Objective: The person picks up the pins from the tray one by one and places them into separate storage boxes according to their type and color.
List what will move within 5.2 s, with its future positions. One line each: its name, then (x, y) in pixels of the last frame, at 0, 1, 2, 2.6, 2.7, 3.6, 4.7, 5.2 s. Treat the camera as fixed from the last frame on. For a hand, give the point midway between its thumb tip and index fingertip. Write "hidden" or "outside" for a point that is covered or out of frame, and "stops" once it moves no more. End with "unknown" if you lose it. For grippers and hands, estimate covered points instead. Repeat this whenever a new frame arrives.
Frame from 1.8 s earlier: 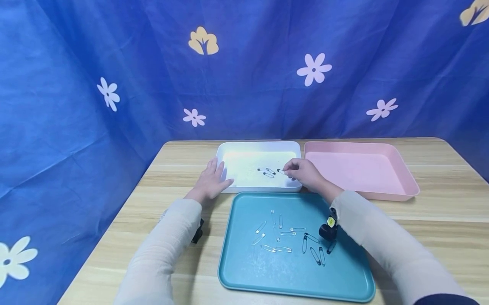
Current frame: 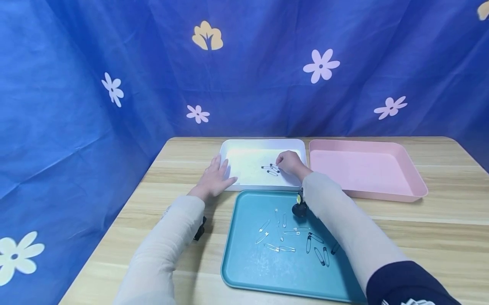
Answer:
black safety pin: (335, 249) (335, 249) (335, 249) (335, 249) (335, 249) (335, 249) (337, 245) (324, 227)
right hand: (266, 166) (269, 169) (288, 184) (301, 205) (303, 208) (323, 242) (328, 243) (315, 227)

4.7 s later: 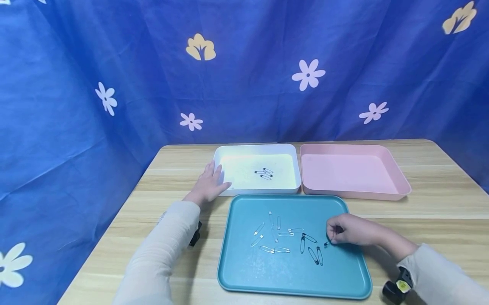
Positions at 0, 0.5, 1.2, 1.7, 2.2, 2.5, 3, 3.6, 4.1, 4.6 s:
black safety pin: (329, 243) (316, 226) (297, 196) (284, 182) (276, 175) (269, 175) (266, 178) stops
right hand: (320, 242) (308, 227) (288, 195) (277, 182) (266, 174) (260, 173) (257, 176) (254, 176) (256, 173) (262, 174)

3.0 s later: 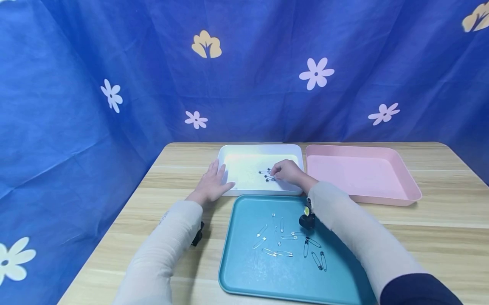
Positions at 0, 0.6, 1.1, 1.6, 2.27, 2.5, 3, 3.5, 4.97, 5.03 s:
right hand: (261, 177) (259, 176) (261, 173) (266, 175) (278, 189) (284, 197) (296, 218) (301, 235) (305, 246) (305, 246)

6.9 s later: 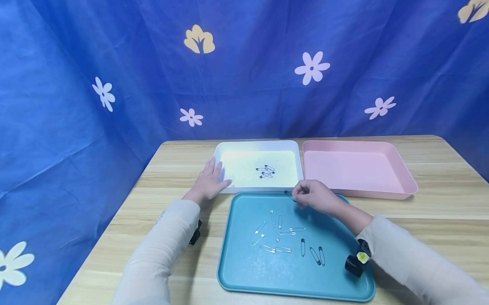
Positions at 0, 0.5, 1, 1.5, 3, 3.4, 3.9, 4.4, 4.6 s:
black safety pin: (290, 195) (284, 179) (278, 171) (272, 166) stops
right hand: (281, 198) (274, 184) (268, 174) (263, 168) (266, 166) (265, 165) (273, 169) (282, 184) (286, 193)

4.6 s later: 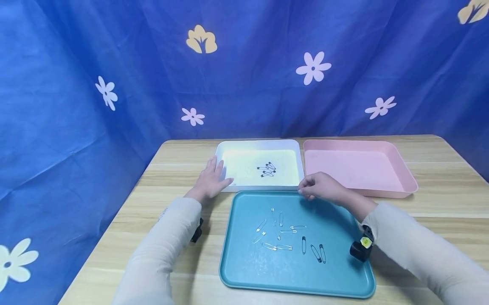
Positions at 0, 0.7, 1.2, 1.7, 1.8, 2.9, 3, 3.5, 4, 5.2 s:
black safety pin: (322, 253) (322, 253) (322, 253) (324, 257) (324, 257) (320, 246) (318, 244) (304, 220) (289, 195) (267, 169)
right hand: (287, 192) (300, 224) (308, 244) (311, 255) (312, 256) (311, 249) (308, 245) (294, 220) (279, 195) (257, 168)

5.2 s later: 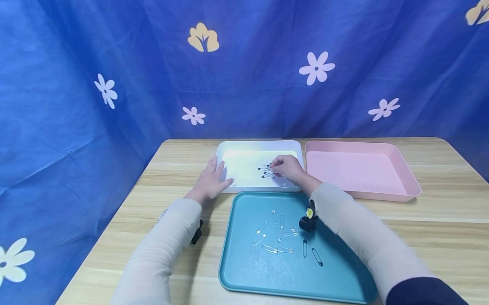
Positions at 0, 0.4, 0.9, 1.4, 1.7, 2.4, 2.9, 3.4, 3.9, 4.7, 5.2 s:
right hand: (258, 169) (254, 168) (253, 170) (252, 168) (253, 166) (266, 171) (276, 187) (291, 204) (300, 227) (305, 250) (305, 256)

